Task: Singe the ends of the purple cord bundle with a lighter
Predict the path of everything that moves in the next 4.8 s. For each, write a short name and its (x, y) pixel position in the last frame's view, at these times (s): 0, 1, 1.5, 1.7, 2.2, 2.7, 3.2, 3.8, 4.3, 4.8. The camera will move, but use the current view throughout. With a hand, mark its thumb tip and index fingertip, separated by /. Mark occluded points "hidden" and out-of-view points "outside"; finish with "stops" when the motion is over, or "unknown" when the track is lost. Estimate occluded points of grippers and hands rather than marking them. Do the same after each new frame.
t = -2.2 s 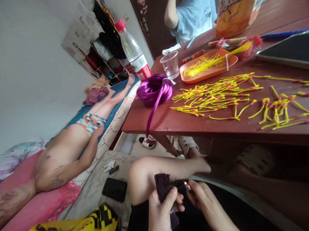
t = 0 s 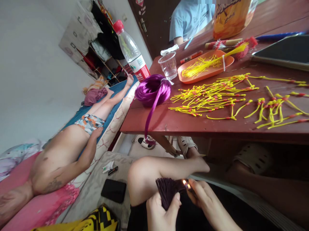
lighter with green button: (189, 187) (202, 191) (205, 189) (202, 188) (201, 192) (202, 189) (201, 187) (202, 186) (200, 186) (197, 188)
left hand: (178, 192)/(178, 201) (179, 190)/(179, 198) (179, 190)/(180, 198) (182, 194)/(183, 199) (181, 192)/(181, 194) (184, 194)/(184, 194) (183, 191)/(183, 193) (183, 191)/(186, 191) (175, 186)/(177, 187) (181, 191)/(182, 197)
right hand: (189, 177)/(198, 199) (181, 192)/(181, 191) (182, 189)/(182, 189) (182, 187)/(182, 188) (178, 192)/(180, 196) (179, 190)/(178, 190) (180, 191)/(179, 187) (180, 187)/(180, 191) (178, 188)/(181, 192) (181, 192)/(179, 190)

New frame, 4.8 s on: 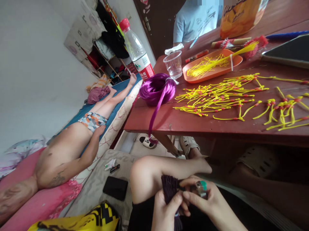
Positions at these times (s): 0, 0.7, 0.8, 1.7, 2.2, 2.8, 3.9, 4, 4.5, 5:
dark purple cord bundle: (171, 191) (181, 199) (182, 201) (171, 193) (181, 214) (177, 201) stops
lighter with green button: (201, 188) (201, 183) (201, 183) outside (203, 206) (207, 197) (210, 199) (211, 199) stops
left hand: (184, 190)/(185, 196) (198, 213)/(201, 204) (201, 218)/(201, 212) (179, 195)/(182, 200) (200, 222)/(201, 216) (188, 199)/(190, 219) (188, 199)/(190, 219) (189, 201)/(191, 217) (192, 203)/(193, 214) (189, 199)/(190, 212)
right hand: (184, 191)/(183, 189) (185, 184)/(186, 195) (186, 183)/(185, 194) (208, 230)/(192, 222) (182, 214)/(188, 213) (186, 199)/(187, 202) (187, 200)/(188, 206) (188, 197)/(188, 205) (187, 196)/(192, 208) (189, 195)/(190, 205)

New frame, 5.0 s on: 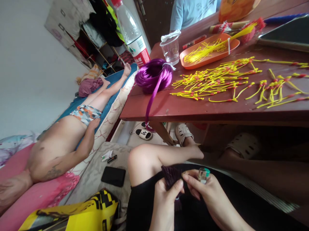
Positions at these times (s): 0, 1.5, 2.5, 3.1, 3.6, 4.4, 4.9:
dark purple cord bundle: (171, 180) (163, 180) (167, 178) (165, 178) (164, 178) (164, 178) (166, 177)
lighter with green button: (204, 175) (188, 173) (196, 175) (190, 175) stops
left hand: (182, 178)/(183, 189) (174, 178)/(174, 187) (179, 178)/(177, 188) (175, 177)/(175, 187) (173, 177)/(171, 183) (174, 177)/(173, 185) (178, 177)/(175, 189)
right hand: (182, 174)/(184, 183) (184, 171)/(184, 185) (179, 176)/(179, 183) (189, 165)/(196, 187) (187, 168)/(196, 187) stops

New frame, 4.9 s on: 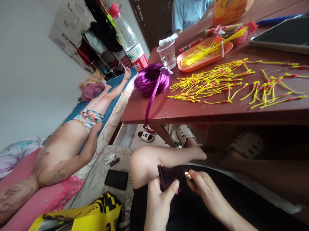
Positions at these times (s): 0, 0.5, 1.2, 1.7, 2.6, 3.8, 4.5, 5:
dark purple cord bundle: (168, 178) (168, 179) (170, 182) (172, 182) (169, 180) (165, 182) (169, 182) (173, 183)
lighter with green button: (190, 178) (190, 177) (192, 176) (189, 179) (189, 180) (189, 178) (196, 175) (196, 174)
left hand: (178, 178)/(177, 190) (178, 179)/(179, 182) (182, 185)/(180, 193) (184, 185)/(182, 190) (180, 183)/(178, 193) (176, 179)/(173, 187) (175, 178)/(175, 188) (185, 181)/(185, 191)
right hand: (188, 169)/(197, 188) (188, 169)/(198, 188) (189, 165)/(199, 184) (187, 167)/(197, 187) (186, 170)/(198, 188) (189, 167)/(198, 189) (181, 180)/(180, 178) (180, 177)/(180, 177)

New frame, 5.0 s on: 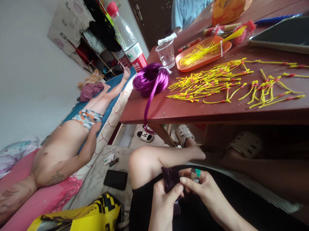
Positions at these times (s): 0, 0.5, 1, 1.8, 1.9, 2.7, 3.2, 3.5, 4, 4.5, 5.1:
dark purple cord bundle: (172, 183) (167, 181) (172, 182) (169, 182) (168, 182) stops
lighter with green button: (195, 175) (197, 174) (194, 174) (197, 173) (197, 173) (196, 175) (200, 166) (191, 175) stops
left hand: (183, 181)/(183, 191) (178, 176)/(181, 178) (185, 180)/(187, 185) (179, 177)/(182, 191) (178, 177)/(180, 190) (177, 177)/(179, 190) (175, 177)/(177, 188) stops
right hand: (179, 178)/(179, 177) (179, 177)/(180, 182) (180, 178)/(182, 182) (179, 175)/(181, 181) (180, 175)/(181, 178) (179, 177)/(180, 182) (190, 166)/(186, 174) (188, 166)/(196, 185) stops

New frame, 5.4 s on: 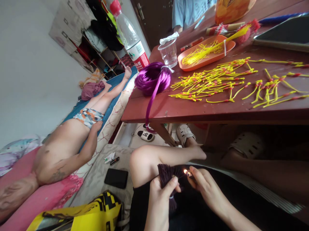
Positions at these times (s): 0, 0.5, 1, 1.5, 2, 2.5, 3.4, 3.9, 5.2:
lighter with green button: (190, 175) (191, 175) (190, 176) (190, 175) (192, 171) (194, 172) (195, 169) (197, 174) (197, 174)
left hand: (177, 177)/(178, 187) (177, 176)/(179, 188) (178, 177)/(179, 191) (179, 178)/(181, 188) (179, 178)/(180, 189) (179, 177)/(180, 187) (175, 176)/(179, 186) (184, 178)/(186, 188) (182, 179)/(184, 185)
right hand: (188, 164)/(198, 185) (189, 164)/(199, 185) (188, 165)/(198, 185) (188, 166)/(198, 185) (193, 163)/(199, 184) (179, 178)/(177, 175) (183, 172)/(183, 170) (180, 176)/(181, 181) (181, 175)/(182, 181)

